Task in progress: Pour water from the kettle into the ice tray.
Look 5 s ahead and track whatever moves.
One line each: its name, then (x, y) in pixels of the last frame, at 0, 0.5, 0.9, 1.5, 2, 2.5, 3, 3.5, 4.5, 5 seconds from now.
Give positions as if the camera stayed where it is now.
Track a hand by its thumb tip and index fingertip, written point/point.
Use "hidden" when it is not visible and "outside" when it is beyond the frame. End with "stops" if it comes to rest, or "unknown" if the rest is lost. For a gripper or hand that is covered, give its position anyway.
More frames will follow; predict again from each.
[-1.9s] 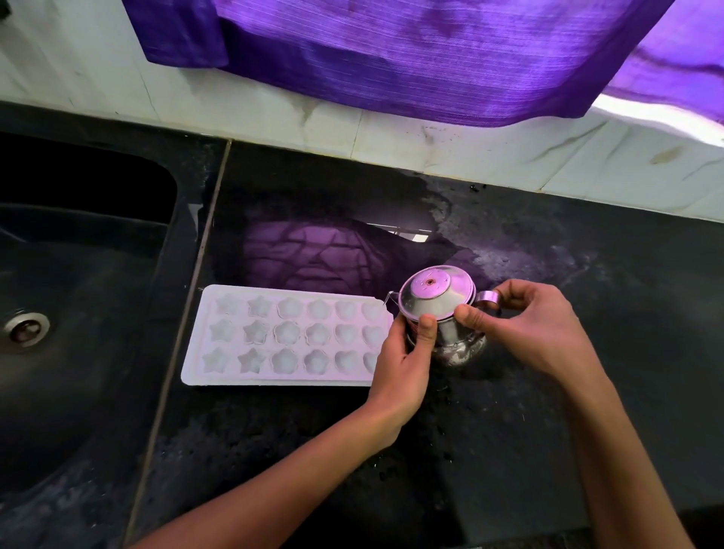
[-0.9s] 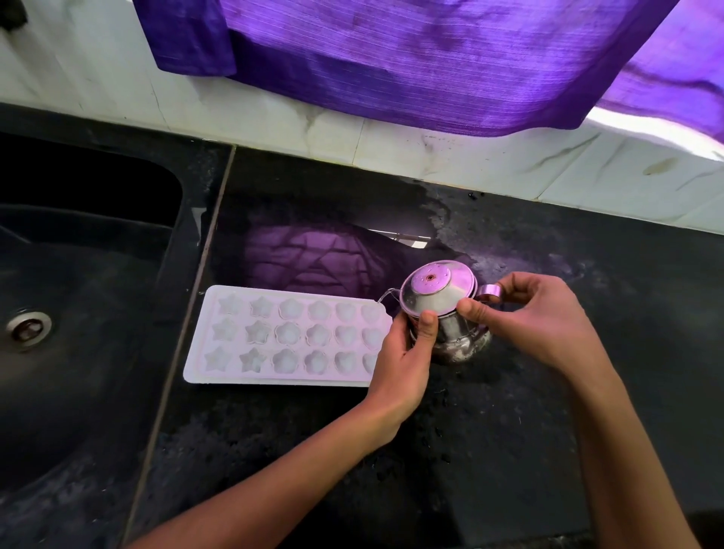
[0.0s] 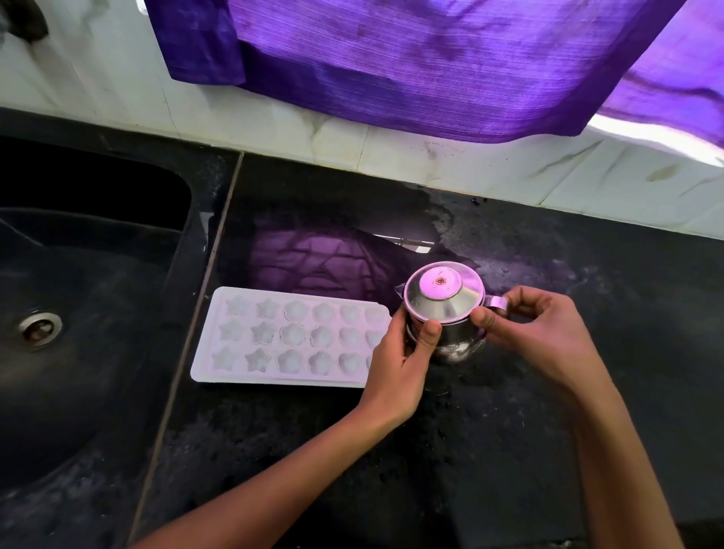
small steel kettle with lid: (448, 310) (451, 341) (453, 346) (463, 346) (461, 341) (457, 356) (458, 372) (465, 372) (432, 322) (424, 315)
left hand: (447, 317)/(434, 297) (441, 349)/(441, 331) (442, 355)/(445, 335) (457, 354)/(453, 335) (451, 346)/(452, 335) (449, 377)/(439, 344) (443, 383)/(447, 367) (451, 388)/(453, 364) (415, 333)/(416, 314) (405, 324)/(411, 308)
right hand: (466, 318)/(487, 320) (468, 340)/(486, 337) (469, 342)/(485, 339) (479, 341)/(497, 338) (479, 340)/(495, 333) (476, 356)/(495, 349) (473, 369)/(493, 363) (483, 372)/(501, 364) (452, 321)/(468, 315) (441, 309)/(456, 304)

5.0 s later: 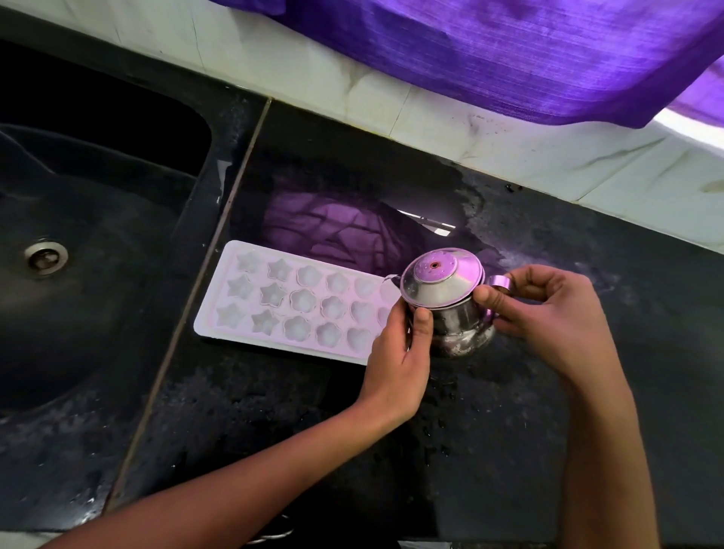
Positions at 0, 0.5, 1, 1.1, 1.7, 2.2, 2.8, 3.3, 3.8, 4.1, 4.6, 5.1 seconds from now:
small steel kettle with lid: (448, 300) (448, 298) (450, 298) (449, 299) (450, 317) (452, 319) (453, 316) (448, 343) (452, 346) (454, 338) (438, 300) (414, 285)
left hand: (426, 307)/(432, 291) (427, 305)/(432, 288) (428, 305)/(433, 284) (427, 304)/(433, 285) (436, 331)/(434, 311) (437, 332)/(436, 309) (445, 334)/(435, 300) (441, 362)/(431, 333) (449, 365)/(438, 337) (449, 366)/(436, 327) (423, 316)/(417, 282) (393, 291)/(403, 282)
right hand: (472, 297)/(485, 294) (474, 295)/(486, 290) (476, 294)/(488, 291) (476, 294)/(488, 291) (477, 317)/(487, 308) (477, 320)/(486, 307) (488, 322)/(498, 316) (471, 340)/(486, 334) (481, 348)/(491, 337) (491, 346)/(501, 334) (479, 301)/(485, 289) (435, 268)/(449, 262)

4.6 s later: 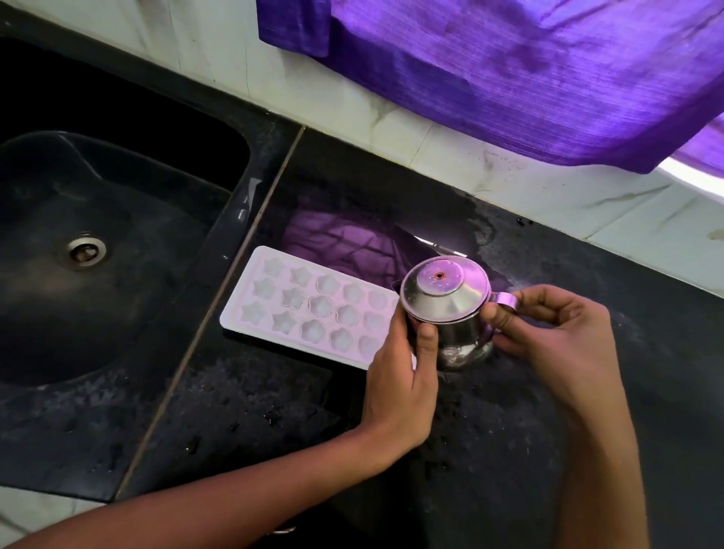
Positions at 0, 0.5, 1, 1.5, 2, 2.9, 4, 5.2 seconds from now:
small steel kettle with lid: (448, 309) (427, 295) (428, 297) (430, 297) (430, 295) (428, 310) (434, 323) (435, 324)
left hand: (434, 322)/(429, 294) (407, 299)/(416, 295) (408, 303)/(417, 299) (411, 301)/(419, 297) (417, 307)/(415, 292) (418, 327)/(421, 312) (438, 353)/(424, 318) (436, 352)/(419, 312)
right hand: (486, 311)/(492, 302) (447, 279)/(460, 276) (450, 279)/(461, 275) (454, 281)/(465, 274) (462, 285)/(469, 278) (457, 296)/(462, 287) (471, 314)/(471, 300) (472, 312)/(472, 298)

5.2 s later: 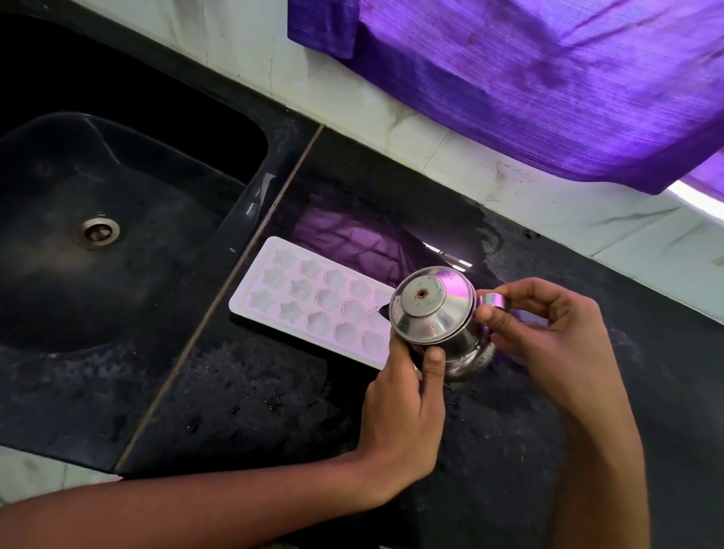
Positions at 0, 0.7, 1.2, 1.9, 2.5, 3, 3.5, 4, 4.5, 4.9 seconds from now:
small steel kettle with lid: (441, 320) (424, 280) (408, 275) (413, 273) (407, 280) (405, 290) (411, 287) (411, 283) (405, 290) (406, 289)
left hand: (441, 347)/(426, 310) (414, 291)/(409, 266) (391, 279)/(402, 281) (396, 277)/(406, 277) (401, 293)/(400, 273) (402, 304)/(405, 296) (408, 307)/(410, 298) (425, 312)/(399, 272) (420, 331)/(390, 283) (420, 326)/(390, 281)
right hand: (480, 310)/(480, 297) (458, 267)/(468, 262) (429, 247)/(441, 247) (436, 245)/(447, 248) (448, 257)/(441, 253) (439, 259)/(432, 256) (451, 256)/(437, 251) (465, 254)/(445, 246) (456, 259)/(434, 252) (457, 258)/(436, 252)

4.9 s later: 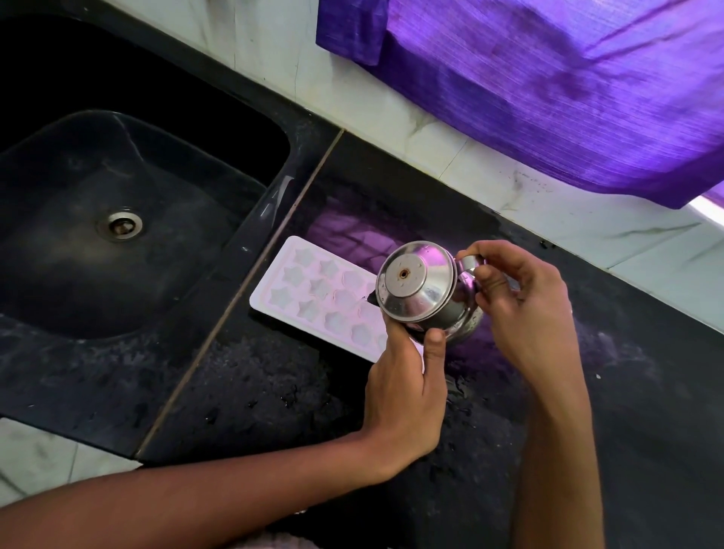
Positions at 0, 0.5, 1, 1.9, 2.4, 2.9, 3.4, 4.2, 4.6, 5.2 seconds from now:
small steel kettle with lid: (428, 292) (429, 290) (433, 270) (401, 255) (402, 256) (406, 255) (401, 273) (399, 276) (395, 277) (386, 294)
left hand: (441, 328)/(410, 284) (444, 325)/(416, 285) (444, 309)/(406, 261) (393, 261)/(392, 254) (395, 259)/(395, 255) (402, 266)/(392, 245) (406, 294)/(396, 277) (405, 290)/(395, 282) (408, 299)/(376, 268) (407, 324)/(378, 288)
right hand: (479, 263)/(459, 256) (485, 261)/(461, 254) (492, 246)/(471, 239) (436, 223)/(426, 216) (438, 222)/(429, 215) (450, 228)/(437, 223) (435, 236)/(423, 236) (432, 237)/(421, 228) (445, 247)/(425, 240) (426, 255)/(409, 253)

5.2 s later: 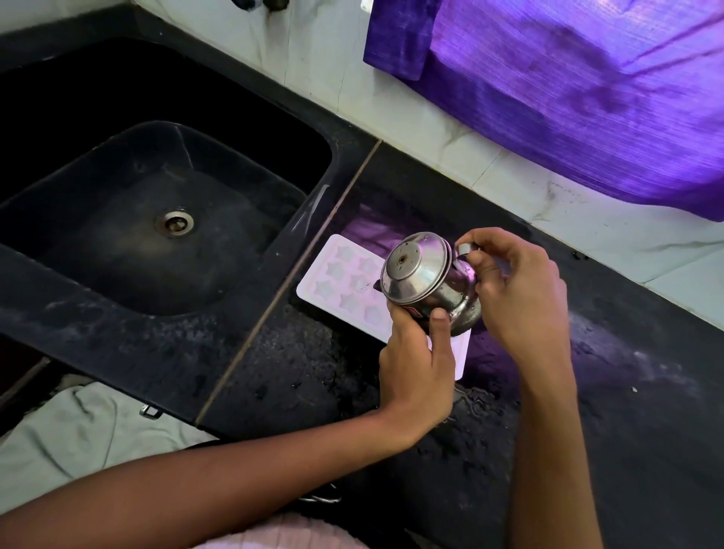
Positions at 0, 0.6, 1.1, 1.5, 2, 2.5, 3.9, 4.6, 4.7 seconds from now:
small steel kettle with lid: (430, 284) (431, 279) (431, 265) (418, 244) (410, 237) (410, 236) (406, 249) (404, 251) (401, 254)
left hand: (450, 311)/(420, 281) (449, 307)/(422, 282) (447, 295)/(419, 264) (423, 261)/(404, 238) (411, 250)/(402, 242) (411, 247)/(404, 241) (408, 266)/(399, 259) (413, 270)/(391, 254) (410, 274)/(389, 256)
right hand: (470, 248)/(455, 245) (469, 246)/(455, 241) (478, 235)/(463, 227) (458, 214)/(448, 203) (438, 206)/(432, 195) (436, 203)/(431, 192) (437, 214)/(421, 202) (439, 221)/(423, 211) (435, 223)/(421, 214)

